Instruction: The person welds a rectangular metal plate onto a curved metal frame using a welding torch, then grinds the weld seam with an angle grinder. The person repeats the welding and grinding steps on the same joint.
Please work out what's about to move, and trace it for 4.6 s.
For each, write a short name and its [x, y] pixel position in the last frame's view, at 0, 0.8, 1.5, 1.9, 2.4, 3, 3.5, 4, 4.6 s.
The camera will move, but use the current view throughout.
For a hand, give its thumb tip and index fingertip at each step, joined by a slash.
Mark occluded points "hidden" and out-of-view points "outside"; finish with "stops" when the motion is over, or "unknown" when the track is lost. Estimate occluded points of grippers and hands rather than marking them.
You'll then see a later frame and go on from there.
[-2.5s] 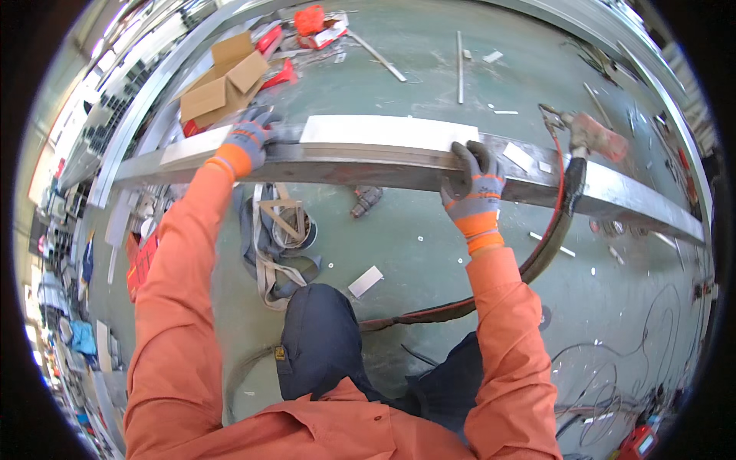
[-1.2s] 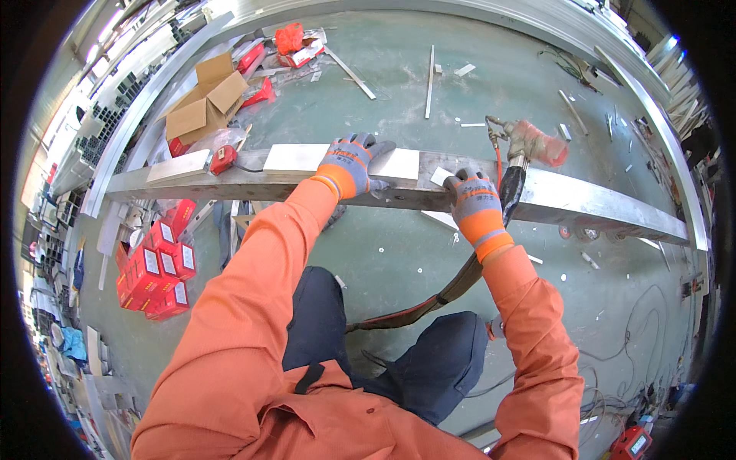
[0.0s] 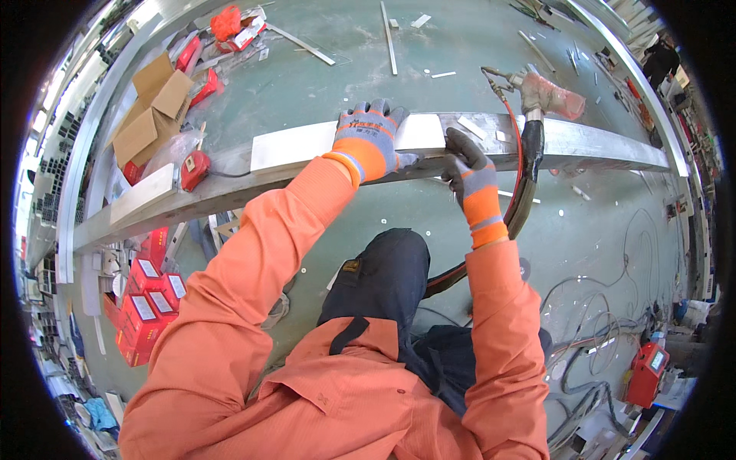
welding torch with pink plastic wrap: [543, 94] [543, 94] [543, 94] [543, 94] [543, 94] [543, 94] [543, 94] [591, 138] [530, 144]
left hand: [411, 160]/[399, 110] [440, 165]/[423, 116] [429, 166]/[418, 116] [429, 163]/[421, 116] [437, 162]/[424, 119] [429, 174]/[447, 142] [440, 167]/[445, 144] [434, 165]/[441, 146] [437, 165]/[448, 147]
right hand: [448, 156]/[449, 132] [449, 163]/[446, 134] [442, 155]/[446, 136] [455, 166]/[451, 129] [460, 163]/[455, 121] [465, 175]/[461, 121] [553, 124]/[562, 119] [579, 159]/[576, 150] [551, 183]/[548, 187]

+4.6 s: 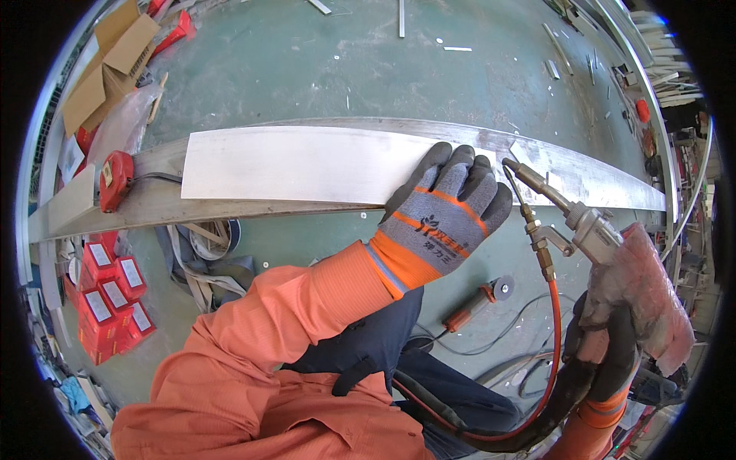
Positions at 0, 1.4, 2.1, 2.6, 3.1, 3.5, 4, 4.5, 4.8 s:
flat rectangular aluminum tube: [343, 164] [336, 164] [347, 168] [349, 100] [351, 144] [350, 150] [340, 151] stops
welding torch with pink plastic wrap: [627, 276] [628, 273] [650, 365] [639, 374] [629, 359] [623, 324] [622, 267] stops
left hand: [473, 210]/[497, 190] [472, 211]/[492, 183] [382, 196]/[402, 155] [390, 65]/[390, 52] [414, 118]/[406, 82] [430, 181]/[443, 120] [435, 183]/[439, 122] [430, 183]/[437, 121] [434, 186]/[445, 120]
right hand: [614, 309]/[599, 286] [608, 312]/[604, 272] [659, 335]/[632, 330] [626, 378]/[630, 323] [616, 356]/[614, 323] [611, 342]/[605, 303] [615, 285]/[590, 266] [610, 284]/[586, 265] [607, 287]/[586, 268]

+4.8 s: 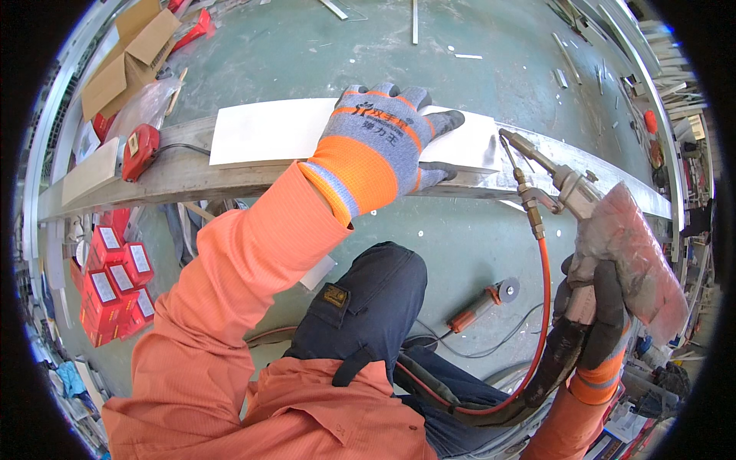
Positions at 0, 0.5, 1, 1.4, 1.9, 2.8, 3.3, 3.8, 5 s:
flat rectangular aluminum tube: [354, 132] [354, 131] [353, 131] [351, 131] [351, 131] [352, 132] [357, 139] [357, 152] [351, 150]
welding torch with pink plastic wrap: [616, 238] [617, 237] [617, 241] [618, 248] [620, 259] [614, 283] [626, 330] [594, 306] [594, 301]
left hand: [441, 171]/[451, 112] [437, 165]/[446, 110] [437, 169]/[446, 111] [432, 162]/[419, 100] [431, 161]/[416, 95] [402, 67]/[409, 57] [411, 182]/[392, 97] [383, 181]/[408, 109] [382, 179]/[406, 112]
right hand: [607, 264]/[587, 251] [596, 268]/[586, 248] [596, 273]/[584, 254] [595, 286]/[585, 266] [595, 296]/[588, 272] [593, 311]/[596, 277] [623, 343]/[633, 303] [571, 334]/[574, 297] [564, 327]/[575, 295]

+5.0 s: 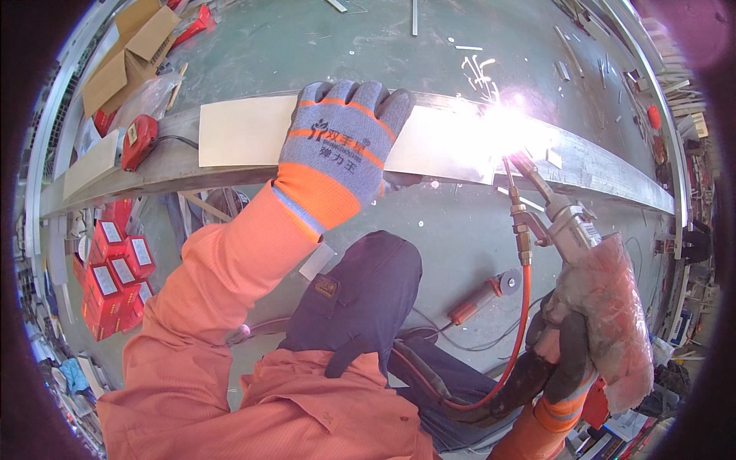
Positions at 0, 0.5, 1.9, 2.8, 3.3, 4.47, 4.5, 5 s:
flat rectangular aluminum tube: [345, 133] [350, 133] [348, 116] [343, 115] [371, 118] [373, 140] stops
welding torch with pink plastic wrap: [597, 290] [619, 329] [611, 295] [610, 309] [624, 328] [610, 271] [609, 270] [609, 276]
left hand: [379, 164]/[401, 96] [381, 163]/[406, 95] [369, 127]/[378, 101] [366, 131]/[375, 100] [405, 128]/[402, 83] [372, 175]/[420, 93] stops
right hand: [565, 316]/[577, 284] [595, 349]/[598, 311] [571, 323]/[579, 285] [587, 333]/[587, 297] [602, 344]/[602, 310] [587, 301]/[585, 265] stops

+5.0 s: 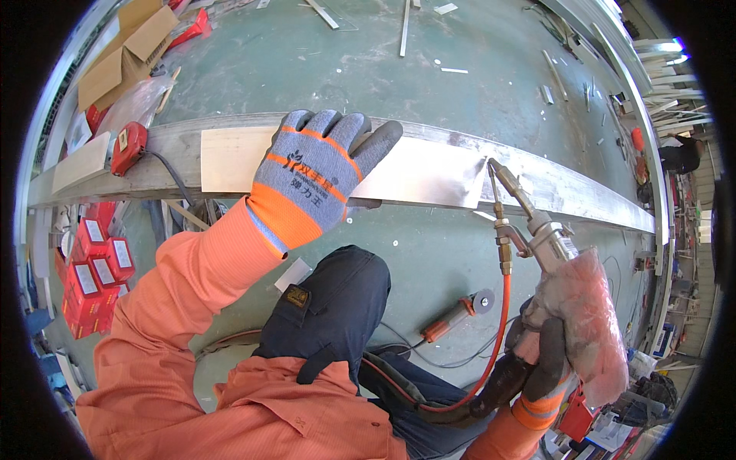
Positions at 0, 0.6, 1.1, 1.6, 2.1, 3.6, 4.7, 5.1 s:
flat rectangular aluminum tube: [344, 163] [342, 163] [342, 164] [343, 163] [344, 163] [342, 147] [348, 147] [348, 146]
welding torch with pink plastic wrap: [575, 297] [575, 298] [570, 310] [566, 318] [561, 327] [598, 170] [595, 159] [595, 159]
small square metal piece: hidden [525, 184] [525, 184] [525, 184] [525, 184] [525, 184] [485, 195] [491, 207]
left hand: [341, 195]/[394, 121] [367, 196]/[393, 122] [342, 189]/[392, 122] [348, 187]/[391, 121] [347, 183]/[390, 122] [338, 187]/[354, 110] [355, 191]/[365, 112] [350, 188]/[364, 112]
right hand: [550, 322]/[552, 290] [543, 323]/[564, 282] [539, 333]/[547, 299] [530, 345]/[543, 301] [521, 353]/[529, 325] [556, 197]/[579, 183] [478, 203]/[486, 197] [484, 217]/[482, 208]

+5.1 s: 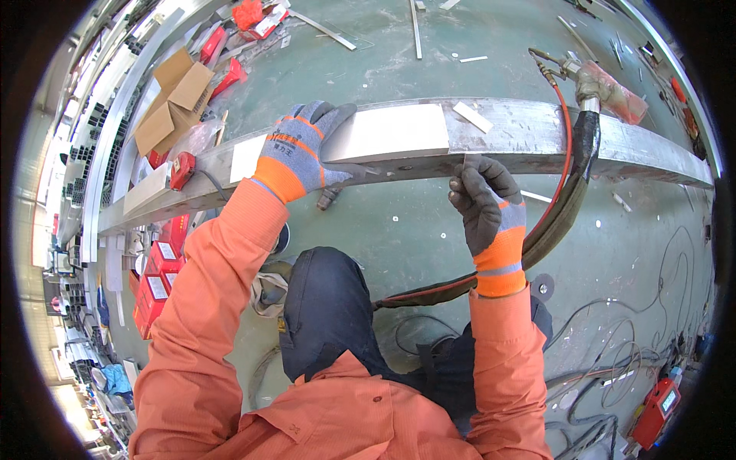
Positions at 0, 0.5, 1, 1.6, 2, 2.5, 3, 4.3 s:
small square metal piece: [471, 158] [459, 151] [450, 154] [458, 148] [453, 149] [452, 149] [453, 155] [452, 166]
left hand: [349, 173]/[344, 107] [349, 176]/[345, 108] [353, 178]/[343, 109] [364, 147]/[355, 94] [429, 179]/[420, 130] [453, 170]/[432, 138] [449, 174]/[448, 143] [449, 181]/[447, 158]
right hand: [470, 170]/[469, 163] [465, 164]/[471, 157] [447, 167]/[453, 154] [455, 158]/[459, 152] [454, 162]/[454, 150] [471, 164]/[456, 150] [469, 170]/[455, 149] [464, 190]/[454, 158]

